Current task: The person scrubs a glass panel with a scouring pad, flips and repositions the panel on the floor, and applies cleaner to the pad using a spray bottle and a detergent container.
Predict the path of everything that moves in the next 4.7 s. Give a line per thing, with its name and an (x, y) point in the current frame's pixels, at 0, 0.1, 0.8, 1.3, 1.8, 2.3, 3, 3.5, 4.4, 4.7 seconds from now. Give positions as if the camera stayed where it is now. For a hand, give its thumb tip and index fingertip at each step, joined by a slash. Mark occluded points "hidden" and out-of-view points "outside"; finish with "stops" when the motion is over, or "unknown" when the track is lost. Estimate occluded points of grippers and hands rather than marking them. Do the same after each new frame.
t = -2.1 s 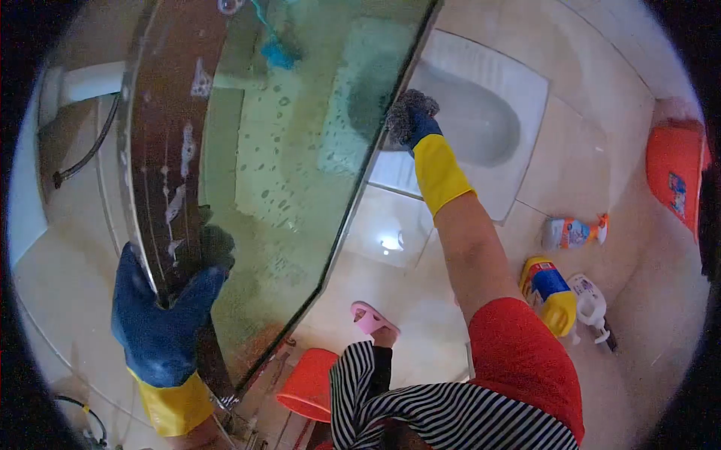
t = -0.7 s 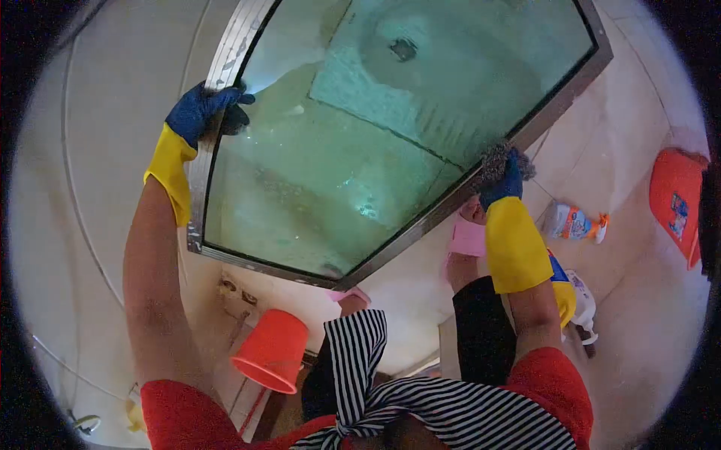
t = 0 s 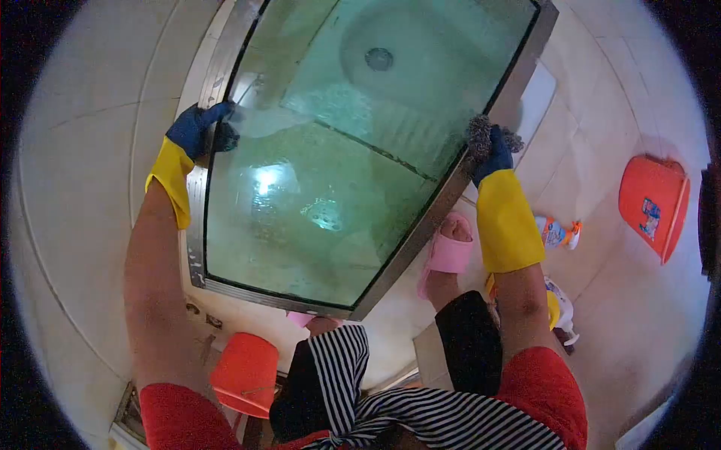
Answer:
metal-framed green glass panel: (355, 141) (355, 138) (354, 138) (351, 139) (350, 136) (348, 135) (338, 119) (348, 135) (357, 146) (356, 146)
steel wool scouring pad: (487, 138) (486, 135) (485, 128) (483, 122) (495, 121) (528, 83) (313, 274) (506, 113) (502, 120) (512, 123)
left hand: (226, 103)/(234, 113) (224, 105)/(233, 115) (225, 102)/(233, 114) (231, 119)/(228, 109) (233, 125)/(231, 108) (236, 122)/(236, 113) (239, 105)/(233, 123) (241, 108)/(230, 117) (238, 112)/(227, 118) (245, 111)/(236, 117)
right hand: (497, 126)/(485, 120) (495, 124)/(484, 119) (493, 114)/(485, 111) (482, 107)/(478, 113) (479, 102)/(487, 107) (506, 79)/(508, 82) (310, 285)/(304, 282) (478, 102)/(485, 109) (485, 112)/(483, 119) (493, 117)/(496, 133)

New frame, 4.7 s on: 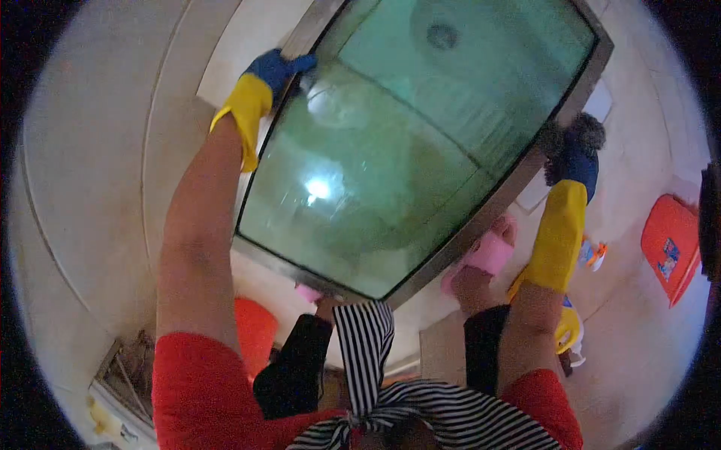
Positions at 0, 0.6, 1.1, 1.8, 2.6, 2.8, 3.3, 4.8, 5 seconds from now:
metal-framed green glass panel: (417, 121) (410, 130) (403, 134) (405, 141) (400, 125) (403, 122) (407, 109) stops
steel wool scouring pad: (572, 135) (417, 312) (416, 306) (411, 312) (404, 301) (404, 303) (402, 258) (402, 130) (399, 141)
left hand: (310, 62)/(297, 68) (313, 58)/(310, 76) (305, 75)/(295, 83) (302, 71)/(283, 68) (247, 238)/(249, 235) (248, 242)/(264, 236) (253, 272)/(274, 269) (423, 138)/(396, 96) (410, 145)/(391, 98)
right hand: (557, 124)/(555, 140) (404, 261)/(408, 251) (501, 225)/(497, 220) (497, 226)/(490, 221) (496, 233)/(498, 225) (493, 236)/(497, 227) (417, 263)/(429, 247) (522, 30)/(515, 10) (493, 45)/(489, 21)

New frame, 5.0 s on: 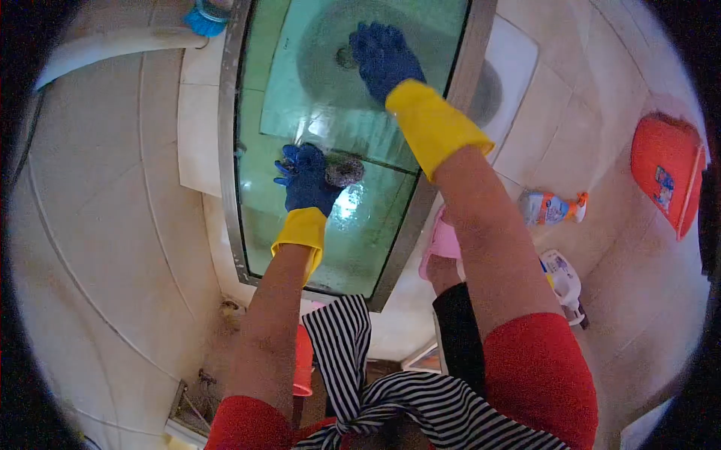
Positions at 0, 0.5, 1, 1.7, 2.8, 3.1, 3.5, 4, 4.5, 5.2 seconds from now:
spray bottle with orange trigger: (551, 208) (551, 208) (551, 208) (553, 204) (535, 179) (429, 270) (393, 332) (402, 312) (389, 277) (348, 305)
left hand: (340, 176)/(309, 144) (340, 176)/(311, 146) (344, 177)/(313, 150) (347, 176)/(320, 152) (363, 202)/(347, 172) (374, 273)/(374, 246) (329, 339)/(344, 322) (348, 301)/(374, 299) (285, 307)/(295, 293) (261, 353)/(264, 344)
right hand: (372, 59)/(359, 37) (486, 132)/(491, 109) (522, 146)/(524, 137) (566, 190)/(568, 196) (555, 170)/(550, 172) (458, 277)/(453, 265) (389, 355)/(397, 336) (419, 345)/(438, 285) (370, 254)/(386, 209) (257, 274)/(266, 200)

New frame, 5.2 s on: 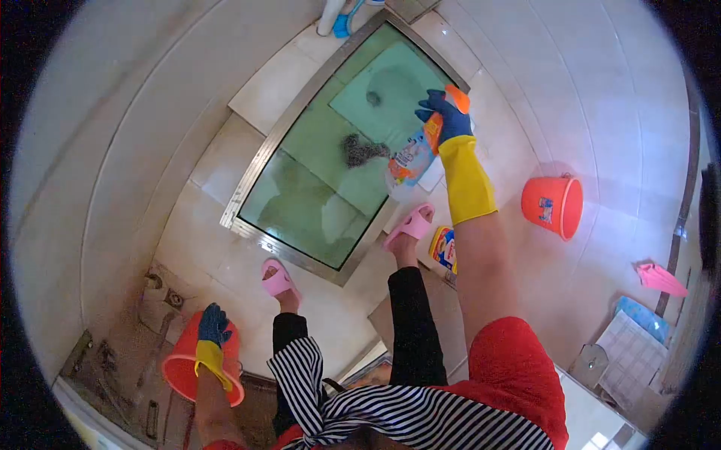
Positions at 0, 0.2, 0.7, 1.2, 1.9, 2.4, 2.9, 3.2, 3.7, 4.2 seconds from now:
spray bottle with orange trigger: (422, 146) (403, 130) (424, 137) (468, 176) (417, 288) (360, 336) (355, 358) (362, 358) (323, 334) (280, 323)
left hand: (213, 306)/(215, 302) (215, 315)/(214, 309) (206, 323)/(204, 317) (203, 333)/(203, 325) (224, 376)/(219, 361) (235, 357)/(227, 336) (252, 372)/(245, 360) (254, 374)/(246, 361) (245, 373)/(238, 359) (242, 373)/(234, 357)
right hand: (433, 99)/(435, 91) (424, 81)/(429, 72) (447, 86)/(448, 79) (503, 138)/(498, 133) (448, 254)/(452, 244) (384, 312)/(393, 301) (364, 330)/(372, 318) (360, 330)/(366, 314) (300, 322)/(299, 307) (254, 311)/(253, 290)

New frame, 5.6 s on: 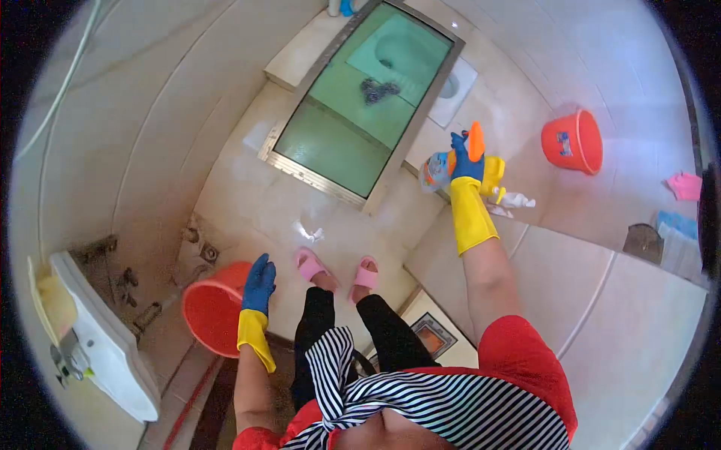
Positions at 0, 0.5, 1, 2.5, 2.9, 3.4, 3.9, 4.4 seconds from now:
steel wool scouring pad: (377, 90) (377, 90) (377, 90) (384, 111) (385, 113) (453, 144) (465, 205) (483, 204)
spray bottle with orange trigger: (446, 164) (446, 164) (485, 135) (497, 134) stops
left hand: (272, 271)/(266, 257) (281, 230)/(281, 215) (336, 202)/(333, 190) (383, 117)/(379, 101) (383, 115)/(378, 107) (449, 158)/(449, 153) (467, 191)/(476, 187) (501, 194)/(510, 196)
right hand: (455, 138)/(466, 131) (461, 145)/(468, 144) (495, 121)/(501, 124) (492, 124)/(500, 135) (488, 130)/(489, 137) (450, 146)/(458, 141) (470, 204)/(473, 199) (489, 207)/(496, 204)

